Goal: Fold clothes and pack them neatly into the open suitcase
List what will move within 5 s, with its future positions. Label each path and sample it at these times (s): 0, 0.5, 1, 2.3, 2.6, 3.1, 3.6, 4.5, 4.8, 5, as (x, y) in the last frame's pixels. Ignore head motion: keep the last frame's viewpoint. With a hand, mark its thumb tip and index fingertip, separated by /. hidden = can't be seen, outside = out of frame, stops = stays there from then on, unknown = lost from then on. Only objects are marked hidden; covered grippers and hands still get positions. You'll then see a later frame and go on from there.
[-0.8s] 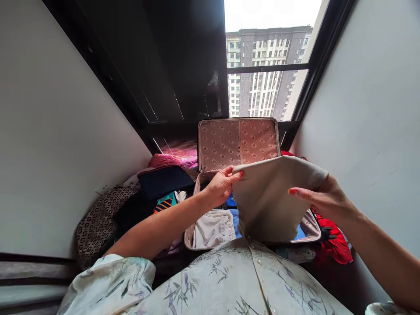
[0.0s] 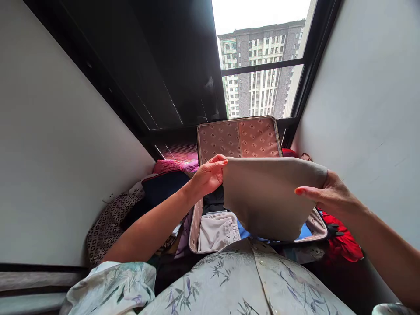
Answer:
beige shorts: (271, 196) (255, 179) (249, 173) (251, 212) (251, 208) (253, 197) (253, 201) (220, 196) stops
left hand: (228, 163)/(223, 161) (225, 141)/(215, 141) (218, 147)/(215, 137) (228, 239)/(231, 241) (230, 230)/(232, 230) (246, 189)/(243, 189) (249, 201)/(245, 201) (217, 205)/(209, 193) (212, 203)/(211, 193) (207, 201)/(208, 190)
right hand: (294, 190)/(289, 170) (291, 164)/(287, 160) (278, 151)/(277, 135) (280, 240)/(275, 244) (281, 232)/(279, 238) (265, 192)/(268, 191) (262, 205)/(263, 204) (232, 200)/(234, 195) (236, 204)/(236, 197) (236, 203)/(237, 195)

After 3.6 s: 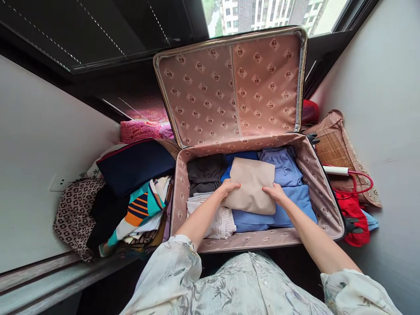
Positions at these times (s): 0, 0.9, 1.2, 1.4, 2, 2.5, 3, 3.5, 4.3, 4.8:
beige shorts: (251, 186) (208, 179) stops
navy garment with red stripe: (135, 166) (135, 166) (135, 166) (135, 166) (135, 166) (137, 165) (137, 164) (140, 161) (107, 162) (223, 204)
left hand: (245, 185)/(240, 183) (204, 189)/(193, 175) (199, 183)/(197, 170) (192, 182)/(192, 167) (208, 183)/(201, 172) (120, 178)/(101, 180) (125, 176)/(116, 179) (138, 184)/(137, 177) (92, 178)/(81, 169) (192, 211)/(195, 200)
right hand: (262, 188)/(263, 185) (224, 179)/(227, 172) (229, 184)/(229, 174) (229, 183)/(230, 173) (209, 179)/(210, 170) (214, 183)/(215, 174) (232, 203)/(235, 195) (235, 213)/(238, 205) (232, 216)/(232, 206) (255, 202)/(244, 202)

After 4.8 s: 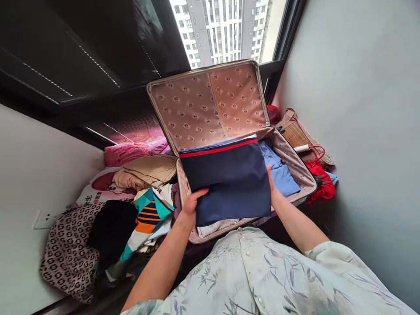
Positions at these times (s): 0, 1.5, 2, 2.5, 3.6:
navy garment with red stripe: (228, 182) (272, 181) (275, 179) (274, 178) (277, 176)
left hand: (207, 190)/(206, 184) (267, 193)/(266, 173) (264, 182)/(255, 176) (254, 179)/(253, 177) (267, 183)/(250, 183)
right hand: (251, 175)/(243, 181) (289, 197)/(279, 181) (274, 188)/(270, 167) (274, 188)/(271, 169) (274, 182)/(270, 168)

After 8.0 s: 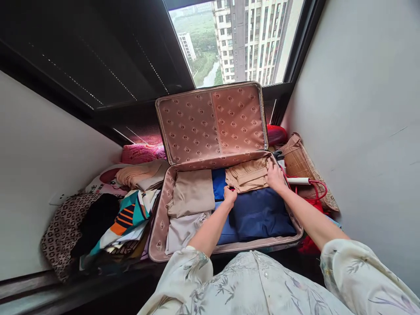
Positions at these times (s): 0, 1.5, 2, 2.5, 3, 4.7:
hair dryer with red cord: (296, 181) (294, 179) (292, 179) (291, 171) (315, 136) (217, 191)
right hand: (266, 175)/(270, 163) (299, 182)/(301, 177) (295, 183)/(298, 183) (298, 180)/(303, 180) (342, 156)/(344, 154) (231, 196)/(229, 189)

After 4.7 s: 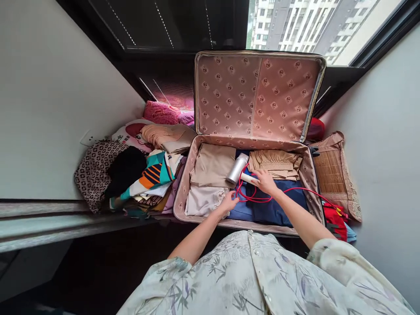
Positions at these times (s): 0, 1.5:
left hand: (239, 198)/(236, 192) (239, 204)/(243, 197)
right hand: (254, 180)/(253, 173) (252, 164)/(250, 158)

